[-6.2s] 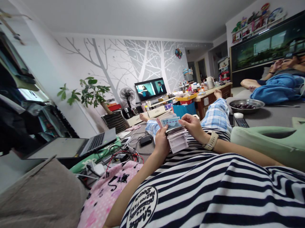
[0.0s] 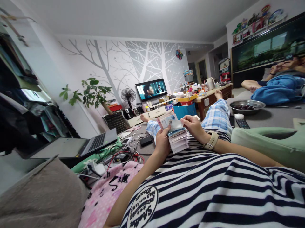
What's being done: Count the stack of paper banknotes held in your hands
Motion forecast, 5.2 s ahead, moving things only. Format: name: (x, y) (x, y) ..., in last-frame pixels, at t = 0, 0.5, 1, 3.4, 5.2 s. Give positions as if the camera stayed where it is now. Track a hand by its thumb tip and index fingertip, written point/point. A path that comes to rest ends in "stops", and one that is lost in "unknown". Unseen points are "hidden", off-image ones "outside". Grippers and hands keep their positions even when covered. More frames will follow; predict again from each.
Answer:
left hand: (171, 126)/(170, 123) (168, 127)/(170, 127) (169, 127)/(172, 127) (166, 125)/(168, 126) (166, 128)/(171, 129)
right hand: (180, 119)/(183, 125) (179, 120)/(183, 125) (180, 120)/(183, 125) (176, 125)/(181, 126) (179, 120)/(181, 124)

